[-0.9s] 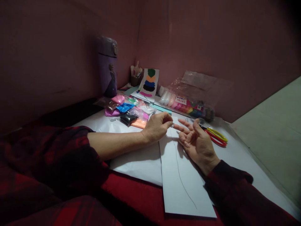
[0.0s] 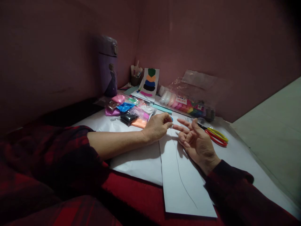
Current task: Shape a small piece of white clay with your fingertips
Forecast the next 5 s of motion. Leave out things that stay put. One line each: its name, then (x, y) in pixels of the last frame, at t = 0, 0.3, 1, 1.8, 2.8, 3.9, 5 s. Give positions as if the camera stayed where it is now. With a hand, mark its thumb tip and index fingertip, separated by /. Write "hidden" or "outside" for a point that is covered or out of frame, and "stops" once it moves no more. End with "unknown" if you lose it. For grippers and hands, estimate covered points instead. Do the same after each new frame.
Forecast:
small piece of white clay: (172, 126) (172, 126) (172, 128) (173, 130) (174, 130) (173, 134) (174, 134)
right hand: (194, 116)/(180, 120) (193, 115)/(180, 121) (185, 120)/(177, 122) (181, 123)/(175, 123) (179, 124)/(174, 124) (178, 124)/(173, 125) (177, 125)/(173, 125)

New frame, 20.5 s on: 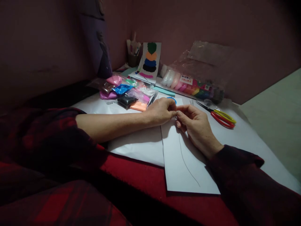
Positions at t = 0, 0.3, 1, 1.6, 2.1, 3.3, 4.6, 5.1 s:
small piece of white clay: (175, 117) (175, 117) (175, 117) (176, 117) (176, 116) (181, 109) stops
left hand: (177, 112)/(174, 114) (176, 113)/(175, 114) (176, 112)/(174, 114) (176, 112)/(174, 114) (176, 112)/(174, 114) (181, 110)/(175, 110) (179, 111)/(179, 109) (179, 109)/(178, 108)
right hand: (175, 112)/(176, 111) (175, 111)/(176, 111) (175, 111)/(176, 111) (175, 111)/(176, 110) (176, 111)/(176, 110) (180, 109)/(179, 103) (183, 107)/(183, 104) (180, 108)/(184, 106)

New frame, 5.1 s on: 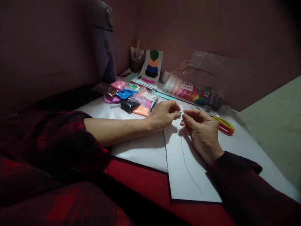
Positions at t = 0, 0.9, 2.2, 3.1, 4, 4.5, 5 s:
left hand: (180, 115)/(180, 114) (183, 111)/(180, 113) (172, 111)/(176, 113) (181, 112)/(179, 113) (179, 114)/(179, 115) stops
right hand: (181, 114)/(185, 112) (176, 115)/(177, 114) (177, 115)/(178, 116) (178, 114)/(178, 117) stops

